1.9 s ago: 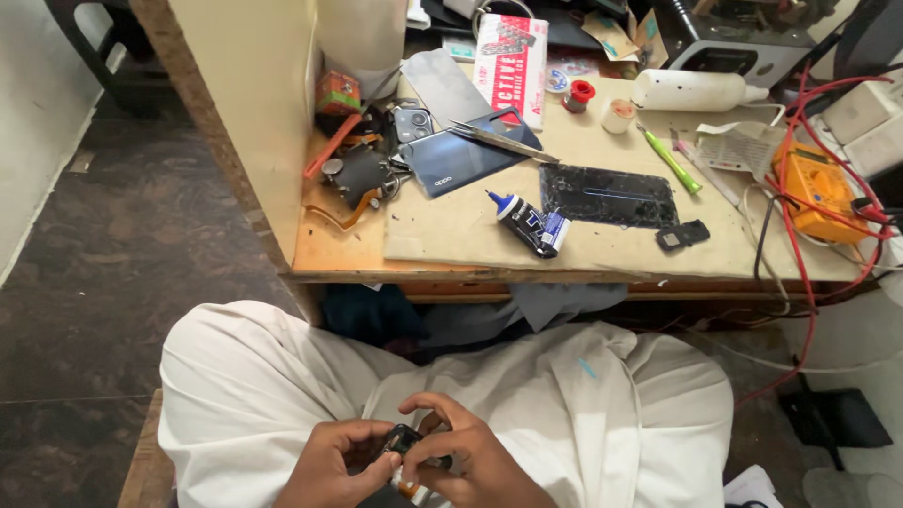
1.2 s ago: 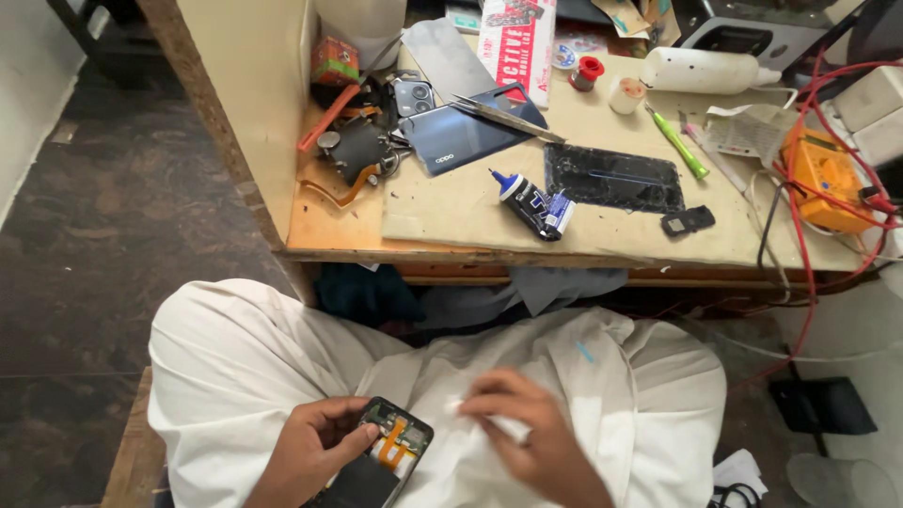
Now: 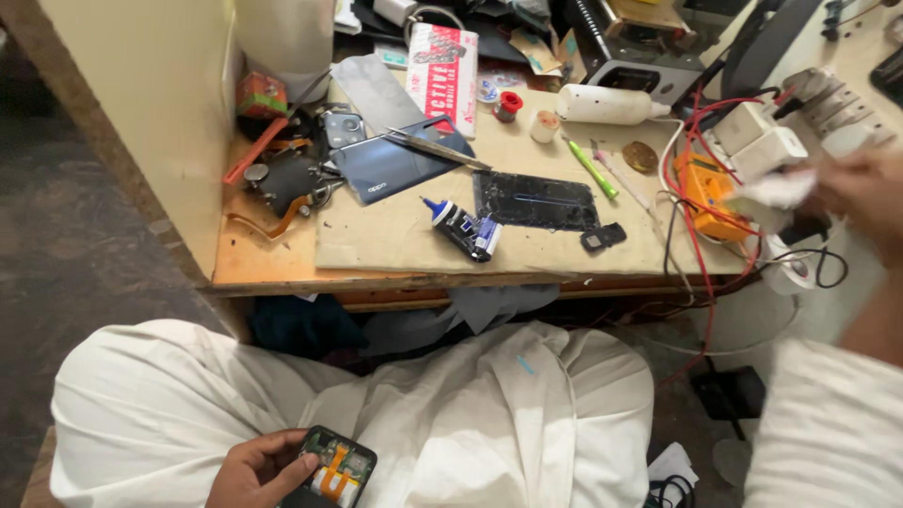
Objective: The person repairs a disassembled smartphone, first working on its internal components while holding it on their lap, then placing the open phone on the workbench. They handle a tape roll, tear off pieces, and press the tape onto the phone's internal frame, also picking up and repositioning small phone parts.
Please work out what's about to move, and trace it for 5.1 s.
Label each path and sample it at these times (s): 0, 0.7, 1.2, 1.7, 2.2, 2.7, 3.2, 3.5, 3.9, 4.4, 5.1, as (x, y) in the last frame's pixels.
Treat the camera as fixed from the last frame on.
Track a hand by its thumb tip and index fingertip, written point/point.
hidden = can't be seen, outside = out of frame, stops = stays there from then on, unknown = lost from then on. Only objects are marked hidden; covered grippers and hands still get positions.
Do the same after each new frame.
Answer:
opened black smartphone with ACTIVE screen film: (327, 477) outside (383, 467) (408, 450) (415, 433) (420, 412) (420, 403) (424, 401) (428, 395) (430, 397) (448, 400)
left hand: (309, 458)/(320, 437) (321, 489)/(321, 437) (388, 432)/(392, 390) (397, 423)/(382, 384) (401, 404)/(398, 378) (406, 388)/(408, 372) (407, 378)/(407, 364) (408, 381)/(408, 374) (414, 374)/(418, 357) (409, 362)/(417, 355) (427, 366)/(433, 362)
right hand: (797, 178)/(783, 158) (645, 333)/(637, 329) (425, 416)/(410, 403) (435, 407)/(421, 396) (419, 397)/(422, 377) (425, 395)/(425, 370) (422, 396)/(423, 367) (425, 394)/(427, 368) (436, 383)/(436, 357) (438, 385)/(438, 359) (453, 393)/(454, 365)

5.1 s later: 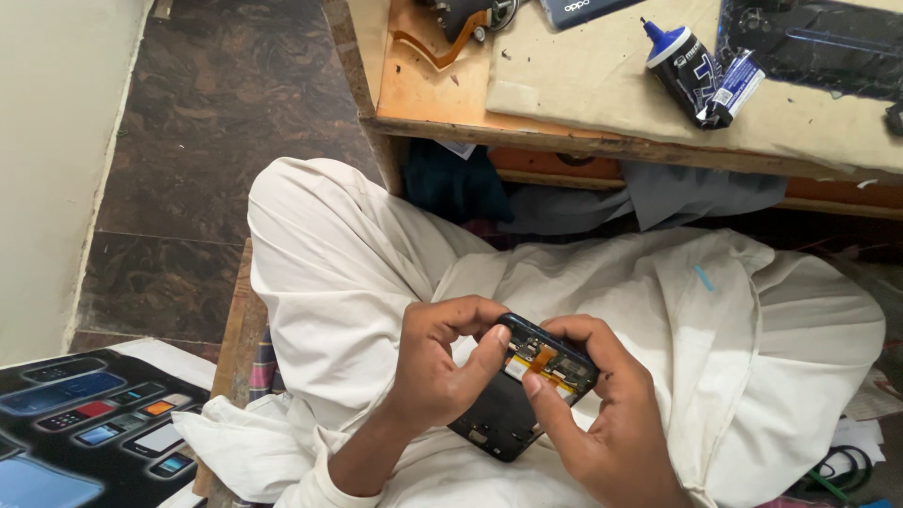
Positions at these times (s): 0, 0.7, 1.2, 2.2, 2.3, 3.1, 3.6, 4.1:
opened black smartphone with ACTIVE screen film: (522, 388) (523, 369) (539, 372) (576, 365) (578, 366) (595, 375) (602, 389) (677, 394)
left hand: (502, 334)/(513, 328) (500, 323)/(514, 301) (521, 322)/(523, 313) (559, 314)/(554, 308) (561, 314)/(558, 308) (592, 312)/(595, 298) (602, 341)/(599, 331) (704, 482)/(716, 474)
right hand: (531, 381)/(542, 341) (535, 363)/(544, 326) (549, 366)/(561, 325) (583, 357)/(592, 318) (587, 355)/(596, 319) (605, 350)/(605, 322) (614, 365)/(614, 338) (759, 371)/(652, 325)

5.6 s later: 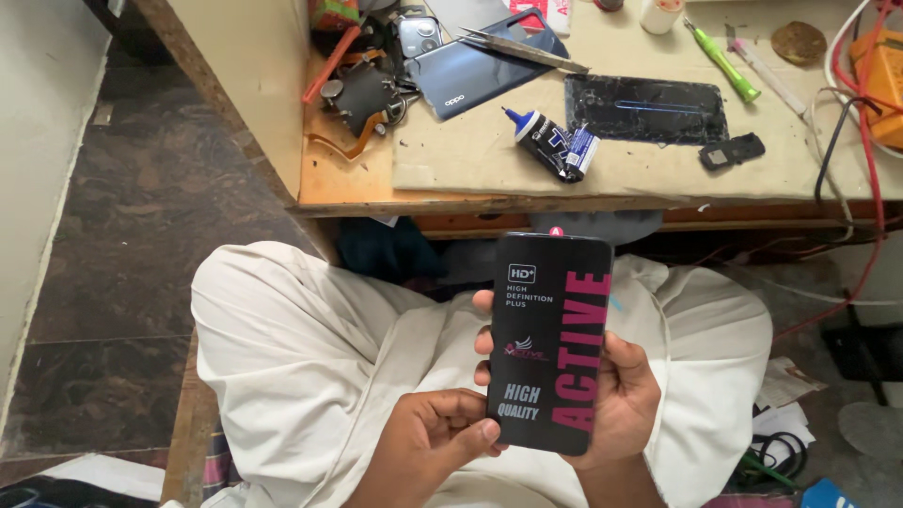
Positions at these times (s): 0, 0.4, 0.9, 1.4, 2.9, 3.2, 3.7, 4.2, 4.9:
opened black smartphone with ACTIVE screen film: (549, 343) (552, 341) (471, 414) (448, 399) (556, 377) (559, 358) (548, 342) (541, 335) (543, 332)
left hand: (492, 428)/(506, 423) (496, 426)/(506, 420) (490, 415)/(502, 395) (476, 431)/(495, 368) (521, 441)/(539, 427) (519, 425)/(536, 412) (518, 410)/(529, 399) (513, 402)/(522, 394) (514, 397)/(522, 387)
right hand: (616, 330)/(521, 277) (620, 336)/(530, 283) (520, 503)/(492, 367) (436, 498)/(486, 321) (619, 373)/(527, 310) (622, 356)/(518, 300) (606, 338)/(519, 290) (593, 327)/(509, 288) (596, 330)/(517, 279)

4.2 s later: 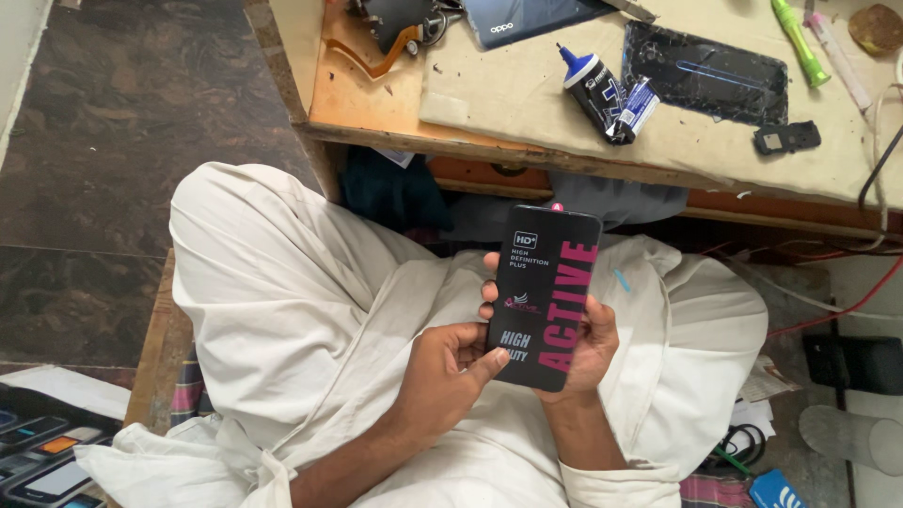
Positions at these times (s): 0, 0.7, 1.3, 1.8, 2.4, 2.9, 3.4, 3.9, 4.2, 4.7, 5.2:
opened black smartphone with ACTIVE screen film: (543, 298) (546, 295) (539, 293) (536, 289) (536, 288) (535, 288) (535, 284) (545, 282) (543, 281) (548, 280) (550, 277)
left hand: (505, 356)/(515, 350) (507, 351)/(516, 343) (503, 347)/(511, 340) (503, 344)/(513, 334) (504, 343)/(511, 334) (502, 342)/(512, 333) (504, 337)/(514, 326) (513, 336)/(523, 323) (513, 336)/(523, 325) (517, 334)/(527, 325) (517, 329)/(525, 319)
right hand: (596, 297)/(521, 248) (598, 300)/(529, 241) (589, 293)/(522, 241) (586, 289)/(523, 237) (586, 288)/(523, 237) (585, 288)/(523, 237) (585, 284)/(522, 235) (597, 282)/(532, 233) (595, 282)/(530, 233) (598, 280)/(531, 232) (613, 264)/(536, 226)

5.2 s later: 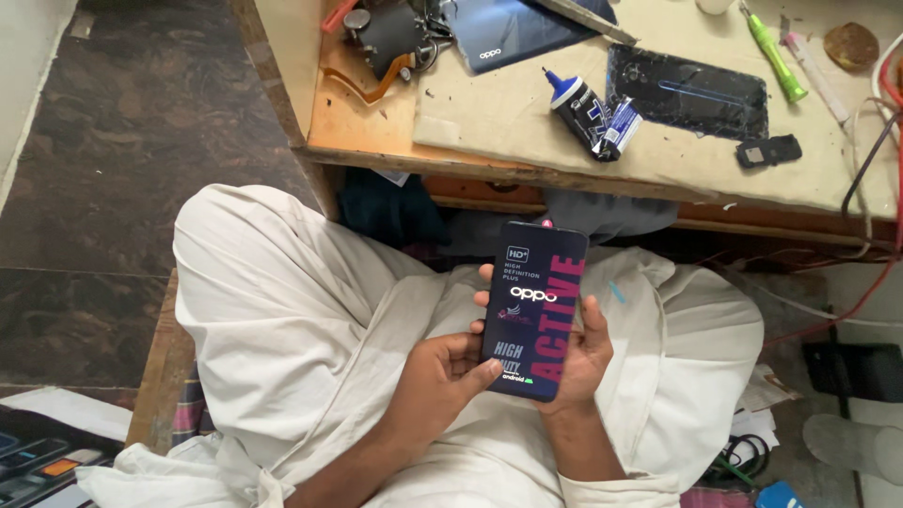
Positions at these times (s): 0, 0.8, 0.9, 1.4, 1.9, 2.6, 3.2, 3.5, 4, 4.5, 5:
opened black smartphone with ACTIVE screen film: (532, 310) (534, 315) (534, 315) (539, 320) (537, 319) (533, 273) (459, 245) (419, 252) (443, 220) (472, 139) (484, 131)
glue tube with blue nozzle: (593, 117) (593, 117) (593, 117) (593, 117) (593, 117) (593, 117) (593, 117) (593, 117) (553, 139) (739, 88) (706, 98)
left hand: (500, 365)/(509, 353) (497, 368)/(508, 353) (496, 369)/(508, 353) (461, 357)/(481, 361) (474, 358)/(476, 334) (494, 312)/(481, 265) (483, 314)/(488, 278) (424, 283)/(448, 266) (437, 233)/(451, 209) (494, 168)/(492, 161) (499, 156)/(487, 150)
right hand: (596, 297)/(516, 258) (597, 294)/(521, 256) (597, 295)/(521, 257) (606, 302)/(536, 255) (598, 304)/(532, 257) (600, 256)/(520, 217) (461, 288)/(460, 213) (423, 315)/(425, 234) (547, 169)/(563, 125) (734, 105)/(768, 76) (693, 116)/(726, 88)

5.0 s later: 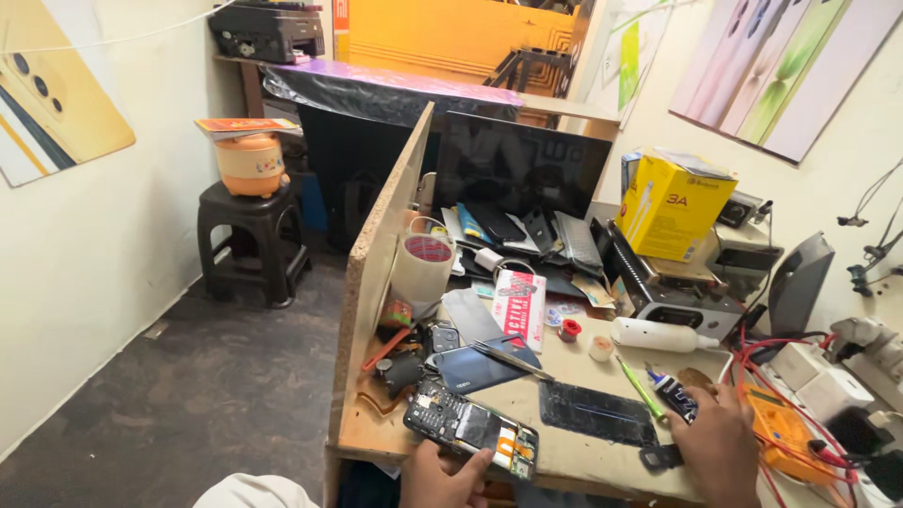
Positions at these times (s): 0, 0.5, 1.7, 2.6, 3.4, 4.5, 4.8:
opened black smartphone with ACTIVE screen film: (471, 428) (472, 445) (472, 450) (463, 457) stops
glue tube with blue nozzle: (676, 397) (656, 389) hidden (676, 415) stops
small white tape roll: (601, 347) (601, 347) (525, 305) (552, 400) outside (494, 407) (479, 374)
piece of white tape: hidden hidden hidden hidden outside outside (465, 490)
left hand: (488, 454)/(475, 448) (491, 473)/(465, 498) (528, 470)/(522, 410) (536, 445)/(521, 404) outside (417, 487)/outside outside/(484, 485)
right hand: (672, 414)/(691, 388) (632, 394)/(641, 372) (602, 355)/(599, 354) (584, 444)/(578, 438) outside (550, 467)/(551, 455) (539, 424)/(539, 402)

